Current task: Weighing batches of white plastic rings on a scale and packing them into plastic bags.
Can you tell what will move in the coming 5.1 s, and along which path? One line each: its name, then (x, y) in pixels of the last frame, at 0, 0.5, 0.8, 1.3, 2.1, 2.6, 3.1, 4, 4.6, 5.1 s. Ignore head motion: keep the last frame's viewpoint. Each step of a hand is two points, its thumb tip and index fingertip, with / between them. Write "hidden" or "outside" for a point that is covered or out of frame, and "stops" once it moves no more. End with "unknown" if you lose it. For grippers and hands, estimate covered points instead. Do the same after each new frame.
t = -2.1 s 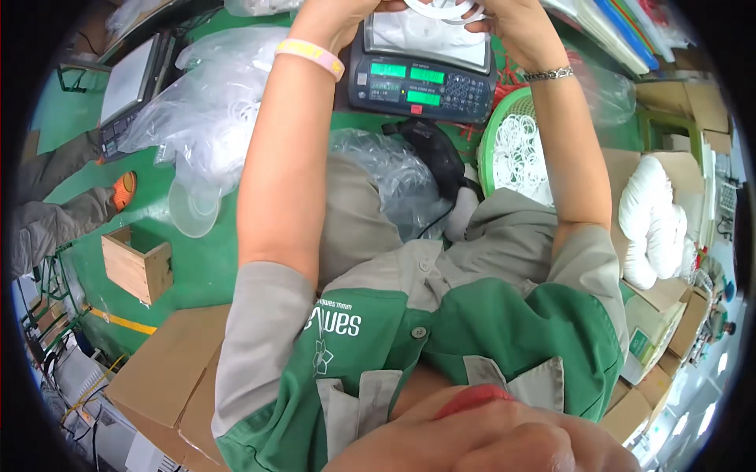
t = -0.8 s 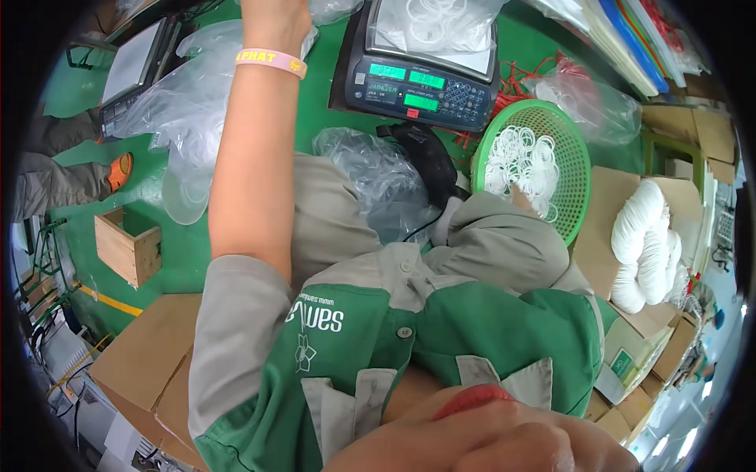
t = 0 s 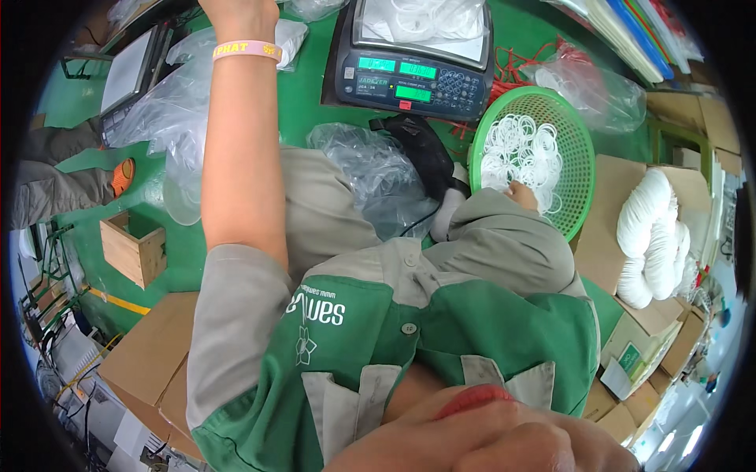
clear plastic bag of white rings: (423, 17) (423, 17) (423, 17) (423, 17) (423, 17) (423, 17) (423, 17) (423, 17) outside outside
small bunch of white rings: hidden (536, 155) (543, 143) (564, 22) hidden hidden hidden hidden hidden hidden
right hand: (504, 194)/(511, 191) (542, 153)/(538, 157) (548, 145)/(548, 149) (579, 32)/(573, 32) (589, 133)/(589, 117) (575, 141)/(579, 107) (565, 139)/(568, 105) (551, 136)/(550, 101) (557, 142)/(557, 109) (559, 144)/(559, 111)

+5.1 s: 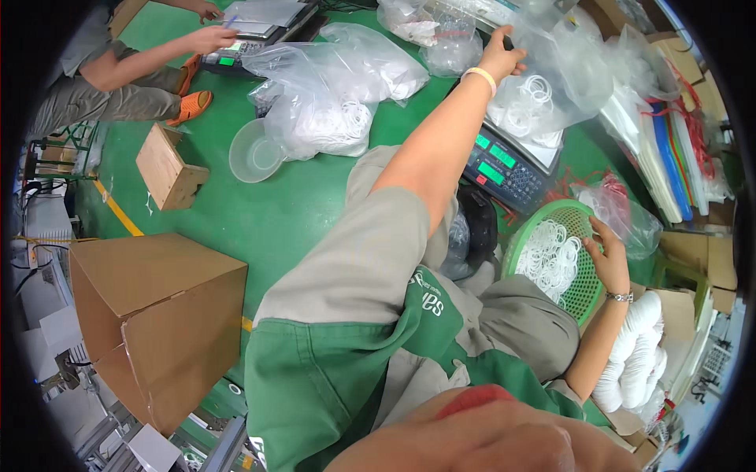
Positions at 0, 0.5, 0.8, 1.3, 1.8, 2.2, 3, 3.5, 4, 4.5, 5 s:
clear plastic bag of white rings: (543, 85) (559, 106) (484, 117) (380, 30) (337, 39) (343, 37) (348, 48) stops
clear plastic bag: hidden hidden hidden hidden (479, 361) (466, 360) (635, 346) (620, 235) (555, 174) (537, 157) (488, 146)
left hand: (521, 54)/(510, 36) (552, 77)/(536, 69) outside/(507, 3) outside (322, 19)/(321, 26) outside (561, 247)/(591, 188) (587, 157)/(593, 159) (598, 126)/(560, 133) (532, 64)/(526, 69) (516, 40)/(512, 43)
right hand: (585, 239)/(591, 215) (583, 240)/(589, 215) (580, 235)/(586, 212) (609, 309)/(615, 300) (481, 338)/(483, 343) (488, 348)/(485, 351) unknown

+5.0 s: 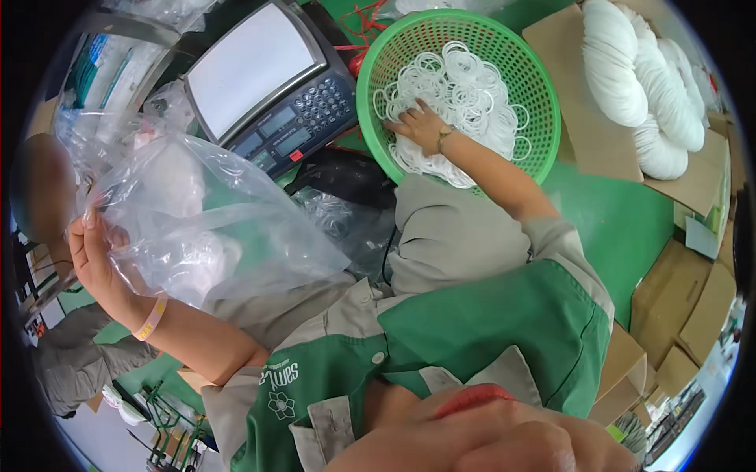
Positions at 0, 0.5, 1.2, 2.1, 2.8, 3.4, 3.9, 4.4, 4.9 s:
clear plastic bag: (207, 224) (249, 174) (255, 213) (286, 170) (217, 209) (216, 203) (219, 185) (230, 184) (255, 163)
handful of white rings: (419, 118) (455, 116) (352, 141) (282, 219) (241, 227) (233, 228) (245, 219) (237, 219) (294, 193)
few tangled white rings: hidden hidden hidden (321, 115) (261, 154) (266, 161) (273, 156) (344, 116) hidden
single white ring: hidden hidden hidden hidden (385, 191) (374, 169) (347, 180) (364, 150) hidden
left hand: (89, 219)/(94, 217) (145, 173)/(154, 175) (311, 167)/(301, 76) (232, 157)/(219, 65) (136, 192)/(124, 131) (146, 192)/(128, 129) (151, 185)/(141, 131) (204, 185)/(190, 88) (166, 185)/(146, 107)
right hand: (426, 142)/(393, 124) (463, 110)/(464, 98) (339, 131)/(329, 103) (301, 110)/(292, 104) (369, 201)/(375, 205) (362, 156)/(357, 152) (338, 161)/(329, 159) (362, 97)/(354, 106) (480, 169)/(479, 119)

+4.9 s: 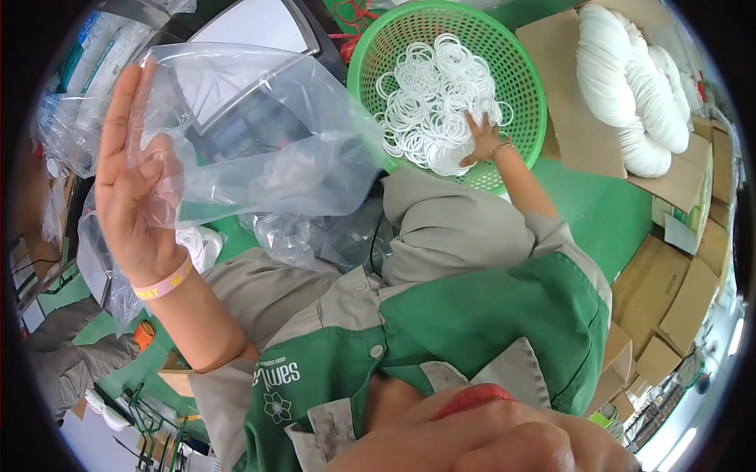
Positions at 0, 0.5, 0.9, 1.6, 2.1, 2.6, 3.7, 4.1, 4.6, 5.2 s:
clear plastic bag: (260, 136) (275, 130) (277, 156) (182, 134) (169, 76) (140, 112) (203, 24) (201, 28) (176, 27) (158, 65)
handful of white rings: (301, 171) (279, 197) (262, 219) hidden hidden hidden hidden hidden hidden hidden
handful of white rings: (461, 144) (496, 106) (541, 79) hidden hidden hidden hidden hidden hidden hidden
large handful of white rings: hidden hidden hidden hidden hidden hidden (445, 127) (436, 130) (436, 122) (482, 97)
left hand: (157, 154)/(142, 68) (169, 143)/(158, 54) (217, 122)/(209, 30) unknown
right hand: (469, 162)/(471, 113) (497, 114)/(499, 101) (539, 95)/(544, 75) outside unknown

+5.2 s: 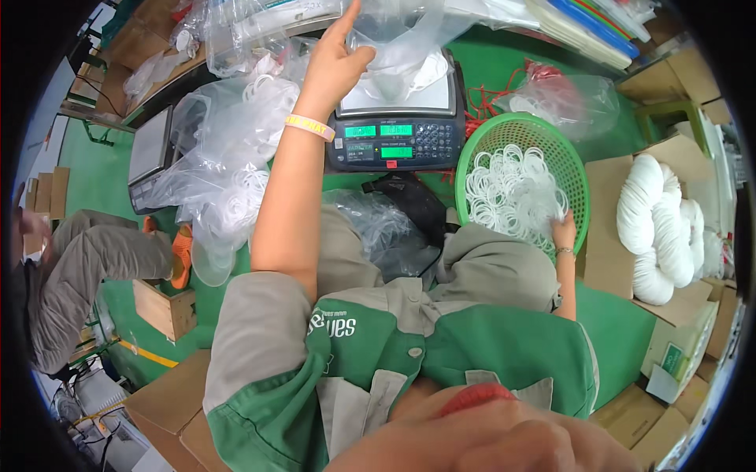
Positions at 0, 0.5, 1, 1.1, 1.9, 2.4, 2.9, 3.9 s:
clear plastic bag: (402, 47) (388, 63) (406, 52) (404, 39) (389, 50) (349, 69) (376, 56) (408, 32)
large handful of white rings: (541, 206) (571, 192) (581, 124) (562, 73) hidden hidden hidden hidden
left hand: (372, 47)/(357, 5) (375, 19)/outside (388, 33)/(368, 5) (375, 35)/(356, 2) (393, 41)/outside (392, 51)/outside (373, 42)/(375, 12) (345, 31)/(341, 10)
right hand: (554, 219)/(562, 208) (575, 203)/(584, 191) (585, 141)/(590, 125) (563, 88)/(566, 71) (436, 28)/(436, 24) (464, 20)/(457, 19) (443, 34)/(438, 19) outside

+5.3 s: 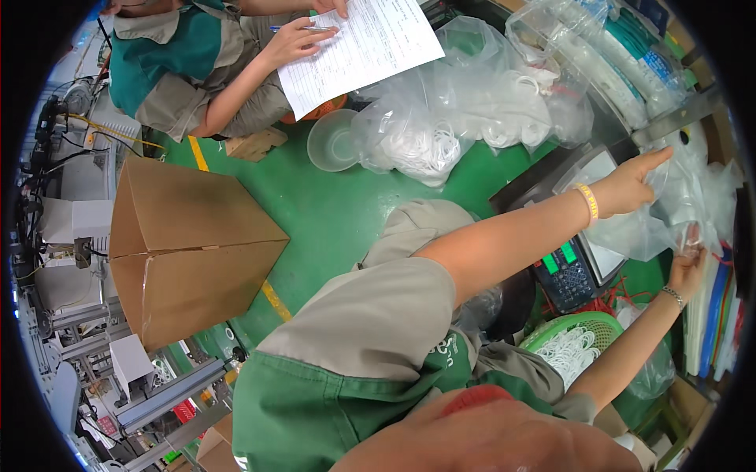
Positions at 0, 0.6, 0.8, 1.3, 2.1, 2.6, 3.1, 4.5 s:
clear plastic bag: (647, 212) (652, 217) (650, 220) (648, 220) (641, 226) (636, 221) (643, 217) (648, 213)
left hand: (653, 203)/(667, 153) (657, 209)/(674, 185) (659, 208)/(672, 186) (658, 210)/(669, 177) (645, 205)/(657, 174) (648, 203)/(664, 164) (657, 213)/(673, 178) (652, 194)/(651, 135)
right hand: (702, 249)/(698, 240) (700, 251)/(697, 238) (696, 251)/(693, 239) (697, 258)/(688, 245) (674, 245)/(668, 238) (657, 244)/(656, 235) (688, 246)/(686, 233) (686, 298)/(684, 285)

